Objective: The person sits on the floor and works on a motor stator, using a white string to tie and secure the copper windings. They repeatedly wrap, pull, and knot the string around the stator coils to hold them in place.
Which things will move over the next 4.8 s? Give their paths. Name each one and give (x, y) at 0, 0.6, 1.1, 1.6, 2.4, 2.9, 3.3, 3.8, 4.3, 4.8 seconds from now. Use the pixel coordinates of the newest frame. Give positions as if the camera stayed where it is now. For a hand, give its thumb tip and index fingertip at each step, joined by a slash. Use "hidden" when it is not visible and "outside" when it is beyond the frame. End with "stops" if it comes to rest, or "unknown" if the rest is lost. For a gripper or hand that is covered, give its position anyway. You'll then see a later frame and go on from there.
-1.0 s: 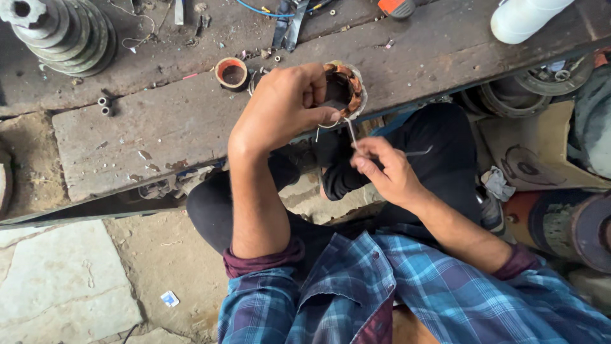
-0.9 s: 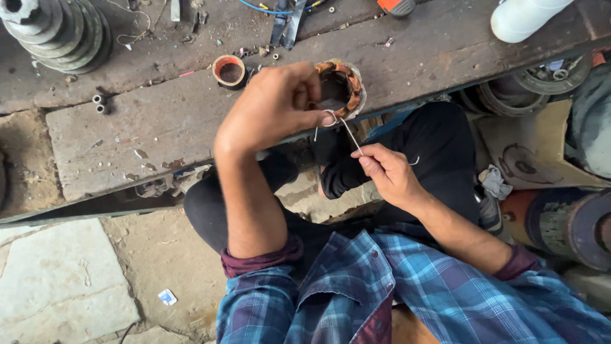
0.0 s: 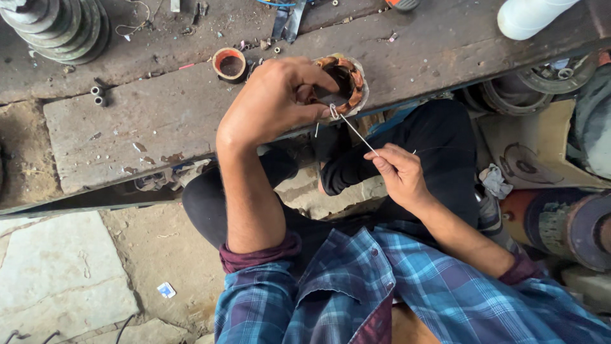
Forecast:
white string with copper wire needle: (354, 132) (360, 130) (365, 128) (368, 151) (358, 134) (364, 134) (363, 129) (361, 131) (361, 127) (387, 151)
left hand: (326, 118)/(330, 87) (322, 112)/(327, 99) (324, 111)/(326, 98) (330, 110)/(331, 93) (320, 112)/(330, 101) (323, 131)/(331, 105) (341, 120)/(347, 92) (342, 122)/(344, 91) (332, 109)/(327, 78) (394, 180)/(403, 126)
right hand: (373, 158)/(369, 155) (385, 151)/(380, 148) (397, 149)/(389, 147) (429, 174)/(420, 188) (407, 149)/(406, 170) (410, 143)/(410, 162) (396, 142)/(398, 162) (395, 142)/(399, 165) (406, 146)/(387, 159) (418, 157)/(410, 165)

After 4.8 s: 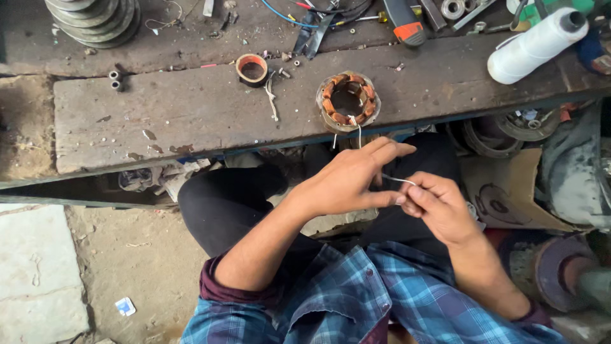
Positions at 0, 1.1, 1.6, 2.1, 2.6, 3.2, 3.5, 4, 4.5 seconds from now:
white string with copper wire needle: (390, 178) (404, 122) (405, 129) (395, 156) (359, 174) (374, 199) (397, 148) (395, 162) (410, 148)
left hand: (400, 202)/(409, 155) (313, 93)/(296, 73) (344, 116)/(339, 108) (352, 115)/(348, 110) (354, 116)/(351, 109) (348, 113)/(345, 111) (341, 106)/(337, 115) (345, 107)/(337, 115) (346, 108)/(337, 115)
right hand: (414, 187)/(406, 194) (447, 95)/(448, 89) (446, 63)/(450, 56) (402, 114)/(406, 104) (363, 118)/(368, 105) (368, 98)/(372, 97) (380, 88)/(383, 87) (375, 96)/(378, 94) (378, 93)/(383, 91)

